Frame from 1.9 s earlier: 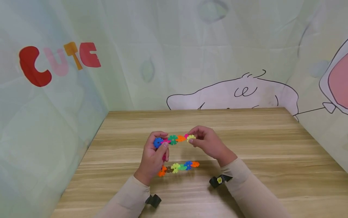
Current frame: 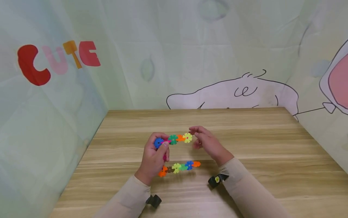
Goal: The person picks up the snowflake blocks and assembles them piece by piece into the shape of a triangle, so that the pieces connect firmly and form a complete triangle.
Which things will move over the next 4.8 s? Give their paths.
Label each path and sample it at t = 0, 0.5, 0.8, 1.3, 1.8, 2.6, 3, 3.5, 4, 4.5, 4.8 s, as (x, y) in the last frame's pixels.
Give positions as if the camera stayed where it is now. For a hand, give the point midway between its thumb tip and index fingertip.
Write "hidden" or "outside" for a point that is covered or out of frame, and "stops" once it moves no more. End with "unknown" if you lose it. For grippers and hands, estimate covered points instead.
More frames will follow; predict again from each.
pink snowflake block: hidden hidden hidden (192, 147) (196, 151) (193, 139) (195, 134) (194, 136) (193, 135) stops
right hand: (186, 131) (182, 142) (182, 141) (187, 147) (191, 152) (185, 139) (187, 135) (187, 136) (186, 136) (187, 127) (183, 130)

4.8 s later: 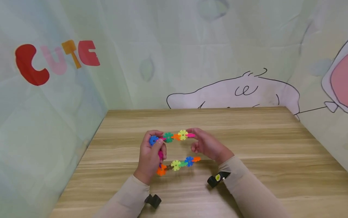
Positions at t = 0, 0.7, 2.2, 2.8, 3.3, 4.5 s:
multicolored snowflake block assembly: (169, 151) (167, 150) (168, 150) (167, 150) (168, 151) (171, 144)
pink snowflake block: (191, 135) (190, 134) (189, 135) (188, 133) (189, 134) (187, 128)
orange snowflake block: hidden hidden (197, 147) (195, 132) (195, 133) (193, 127)
right hand: (183, 130) (177, 136) (190, 147) (189, 131) (188, 132) (183, 132)

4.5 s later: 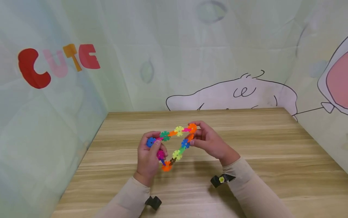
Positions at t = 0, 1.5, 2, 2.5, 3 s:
multicolored snowflake block assembly: (171, 145) (184, 148) (182, 140) (180, 136) (187, 150)
yellow snowflake block: (179, 131) (187, 132) (177, 125) (173, 122) (181, 139)
pink snowflake block: (186, 130) (193, 129) (180, 120) (176, 117) (183, 134)
orange snowflake block: (192, 128) (199, 126) (183, 114) (177, 112) (185, 130)
left hand: (154, 136) (167, 142) (165, 137) (164, 136) (173, 153)
right hand: (182, 133) (189, 125) (186, 130) (184, 141) (192, 152)

